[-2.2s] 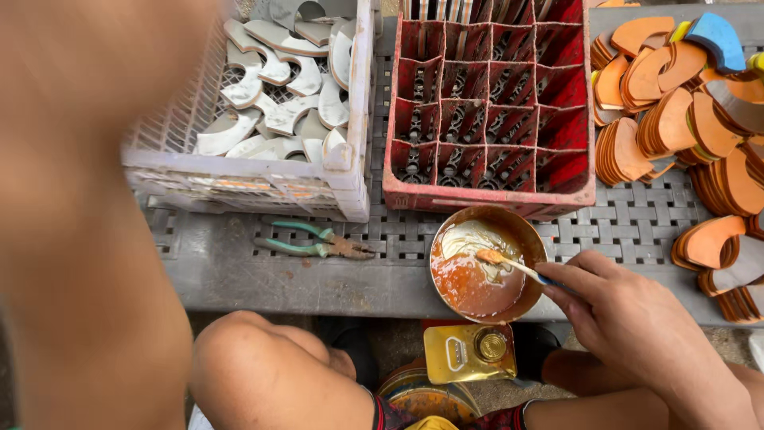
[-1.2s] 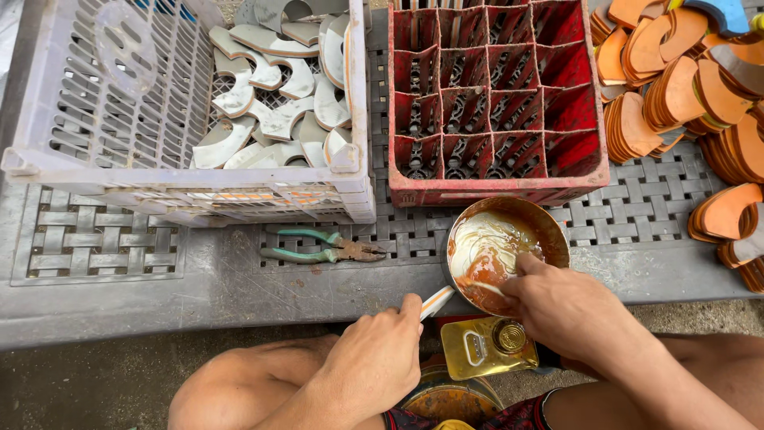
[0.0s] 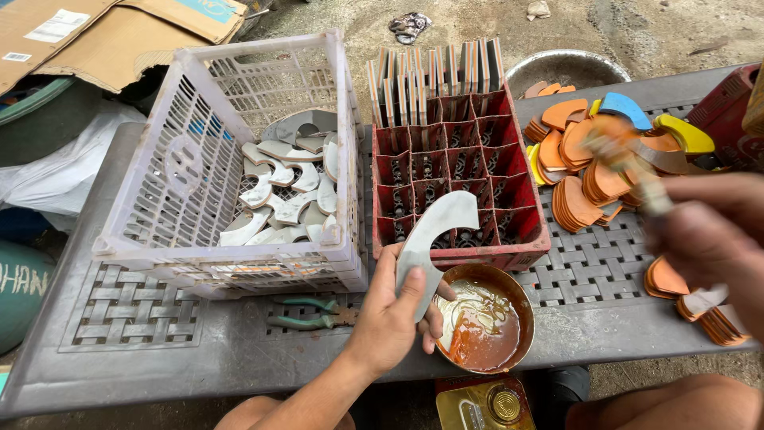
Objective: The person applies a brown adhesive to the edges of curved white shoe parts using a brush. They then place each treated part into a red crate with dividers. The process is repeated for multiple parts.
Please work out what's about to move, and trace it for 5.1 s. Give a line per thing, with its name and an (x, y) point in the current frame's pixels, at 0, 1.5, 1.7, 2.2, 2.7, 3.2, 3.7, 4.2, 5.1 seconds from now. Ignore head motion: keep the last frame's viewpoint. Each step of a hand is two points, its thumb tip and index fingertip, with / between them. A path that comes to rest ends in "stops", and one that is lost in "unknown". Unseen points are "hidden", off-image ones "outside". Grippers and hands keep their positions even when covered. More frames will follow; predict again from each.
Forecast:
glue-coated toothbrush with blue handle: (639, 177) (477, 231) (509, 206) (491, 226) (493, 209) (475, 261) (490, 270) (503, 256) (515, 205)
curved grey-white shoe part: (424, 236) (440, 231) (431, 228) (425, 227) (429, 227) (444, 237) (454, 244) (457, 249) (438, 226)
left hand: (418, 269)/(425, 255) (449, 277)/(443, 256) (442, 272)/(435, 259) (439, 269)/(434, 260) (440, 275)/(435, 258) (443, 273)/(449, 252) (449, 278)/(457, 257) (453, 282)/(458, 259) (441, 269)/(439, 253)
right hand: (676, 232)/(656, 205) (499, 253)/(498, 226) (513, 240)/(513, 210) (503, 249)/(505, 222) (504, 235)/(505, 209) (514, 285)/(491, 254) (532, 289)/(501, 259) (539, 282)/(516, 250) (526, 233)/(526, 208)

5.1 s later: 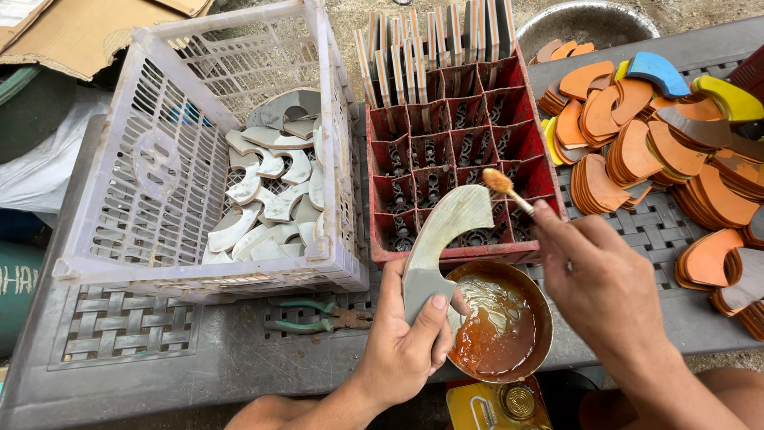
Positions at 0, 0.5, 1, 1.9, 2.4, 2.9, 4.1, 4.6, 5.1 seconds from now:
glue-coated toothbrush with blue handle: (525, 207) (531, 246) (542, 233) (530, 276) (555, 236) (479, 302) (517, 297) (542, 236) (619, 199)
curved grey-white shoe part: (434, 239) (459, 281) (460, 277) (461, 309) (454, 284) (449, 270) (444, 273) (445, 270) (440, 279)
left hand: (440, 293)/(438, 269) (421, 314)/(429, 278) (418, 316)/(429, 278) (395, 327)/(428, 293) (400, 319)/(416, 281) (400, 313)/(413, 272) (391, 308)/(402, 270) (396, 314)/(400, 270) (398, 318)/(395, 274)
right hand: (540, 239)/(539, 210) (566, 276)/(556, 249) (573, 265)/(562, 238) (570, 290)/(553, 262) (587, 265)/(577, 237) (536, 325)/(501, 287) (561, 315)/(532, 286) (563, 269)/(556, 237) (636, 220)/(644, 193)

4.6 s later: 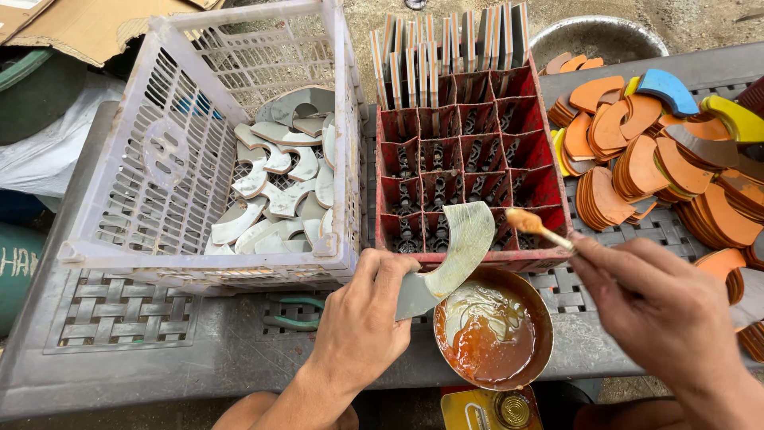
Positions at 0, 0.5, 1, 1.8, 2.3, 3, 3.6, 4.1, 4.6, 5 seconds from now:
glue-coated toothbrush with blue handle: (554, 236) (636, 203) (680, 180) (671, 211) (655, 220) (649, 220) (634, 224) (621, 226) (621, 228) (603, 242)
curved grey-white shoe part: (454, 265) (451, 274) (445, 79) outside (448, 40) (446, 64) (437, 61) (445, 53) (446, 64) (446, 64)
left hand: (402, 307)/(410, 262) (405, 311)/(406, 265) (418, 104)/(392, 62) (449, 10)/outside (444, 42)/(448, 17) (441, 70)/(462, 28) (430, 67)/(428, 34) (422, 59)/(425, 38) (392, 3)/outside (245, 163)/(237, 156)
right hand: (574, 271)/(569, 238) (652, 224)/(662, 198) (700, 206)/(710, 175) (688, 232)/(693, 195) (674, 240)/(674, 204) (667, 237)/(666, 206) (659, 247)/(649, 213) (638, 252)/(632, 222) (638, 246)/(635, 216) (618, 256)/(611, 226)

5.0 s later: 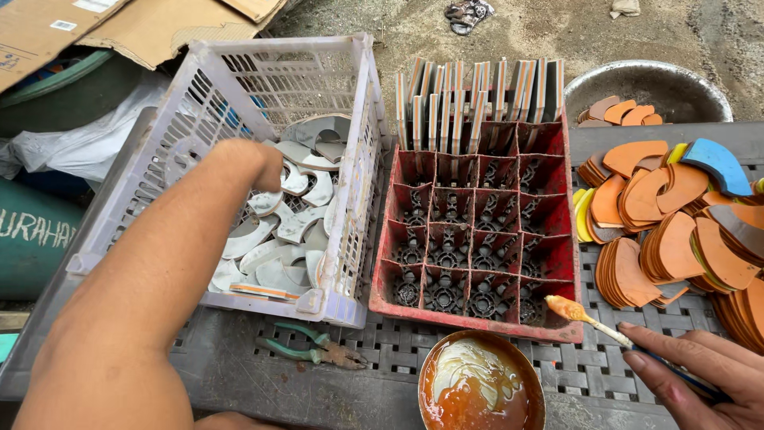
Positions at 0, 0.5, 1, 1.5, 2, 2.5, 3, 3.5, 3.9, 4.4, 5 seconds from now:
glue-coated toothbrush with blue handle: (621, 339) (605, 343) (591, 369) (538, 416) (574, 417) (587, 412) (541, 390) (534, 403) (456, 356) (458, 382) (504, 393)
curved grey-white shoe part: hidden (284, 196) (66, 196) (392, 419) (391, 391) outside outside outside (385, 408) stops
round metal glue bowl: (481, 388) (481, 388) (481, 388) (481, 388) (481, 388) (481, 388) (481, 388) (458, 394) (454, 390) stops
left hand: (271, 188)/(266, 179) (273, 210)/(263, 201) (154, 252)/(154, 244) (405, 377)/(370, 379) outside/(370, 406) outside outside outside/(385, 429) outside/(394, 400) outside/(401, 412) outside/(396, 408)
right hand: (636, 360)/(633, 323) (616, 364)/(616, 331) (603, 398)/(602, 362) outside/(558, 418) outside/(594, 419) outside/(599, 414) (558, 420)/(563, 396) outside/(548, 411) (480, 402)/(472, 367) (486, 405)/(478, 395) outside/(540, 423)

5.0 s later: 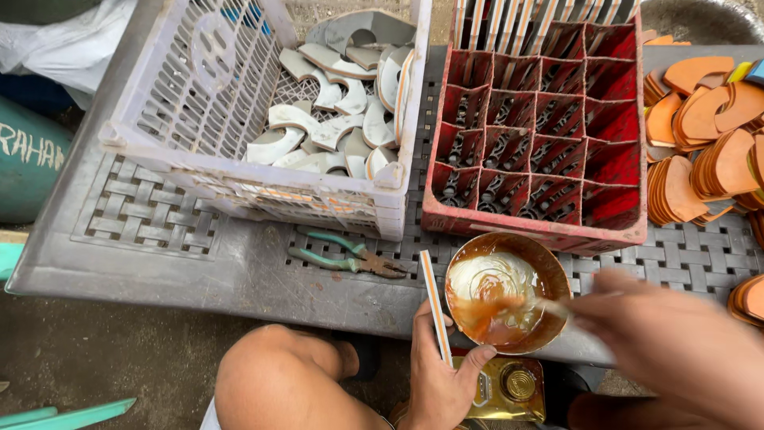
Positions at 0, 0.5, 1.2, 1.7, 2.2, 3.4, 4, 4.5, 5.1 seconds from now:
glue-coated toothbrush with blue handle: (543, 306) (503, 347) (535, 308) (567, 268) (510, 275) (537, 229) (587, 230) (560, 246) (503, 298)
curved grey-white shoe part: (436, 308) (433, 309) (438, 310) (434, 283) (471, 255) (449, 245) (462, 255) (482, 271) (483, 269)
left hand: (495, 348)/(445, 314) (493, 349)/(442, 313) (493, 355)/(446, 309) (445, 333)/(439, 316) (483, 311)/(478, 287) (470, 304)/(466, 285) (477, 308)/(473, 287) (485, 317)/(485, 302) (483, 318)/(487, 299)
right hand: (606, 340)/(578, 330) (541, 382)/(521, 348) (678, 356)/(657, 331) (592, 310)/(588, 270) (555, 311)/(532, 263) (552, 265)/(554, 230) (608, 265)/(615, 231) (600, 296)/(581, 258) (582, 327)/(538, 291)

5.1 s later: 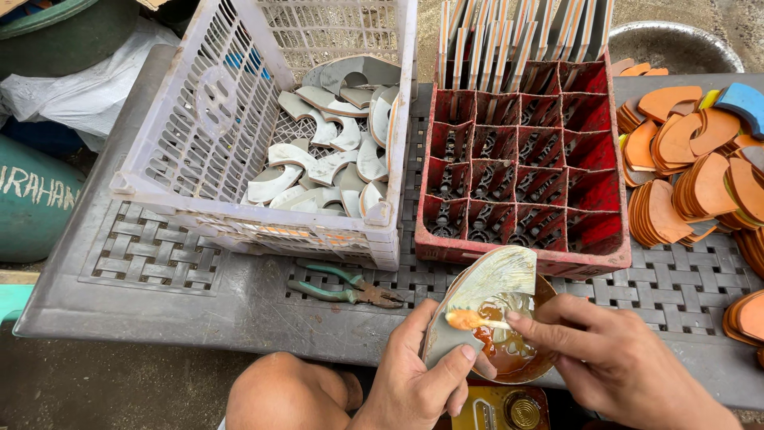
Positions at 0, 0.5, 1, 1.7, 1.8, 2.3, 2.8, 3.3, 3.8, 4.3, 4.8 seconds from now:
glue-coated toothbrush with blue handle: (492, 324) (536, 309) (525, 296) (536, 239) (569, 226) (576, 275) (524, 288) (548, 267) (566, 269) (547, 316) (554, 273)
curved grey-white shoe part: (469, 296) (473, 302) (461, 289) (444, 280) (438, 277) (473, 278) (467, 276) (484, 303) (491, 315) (483, 306) (477, 296)
left hand: (471, 346)/(475, 326) (472, 351)/(478, 322) (467, 340)/(469, 314) (458, 333)/(455, 314) (454, 333)/(448, 313) (424, 318)/(426, 278) (419, 312)/(429, 272) (415, 315)/(443, 293) (420, 314)/(450, 305) (412, 329)/(437, 296) (412, 326)/(431, 286)
right hand: (570, 352)/(525, 317) (597, 347)/(548, 303) (583, 342)/(549, 300) (559, 287)/(554, 246) (584, 273)/(584, 237) (613, 293)/(610, 262) (574, 316)/(546, 278) (596, 296)/(580, 262) (602, 301)/(590, 266) (593, 326)/(573, 286) (593, 306)/(587, 275)

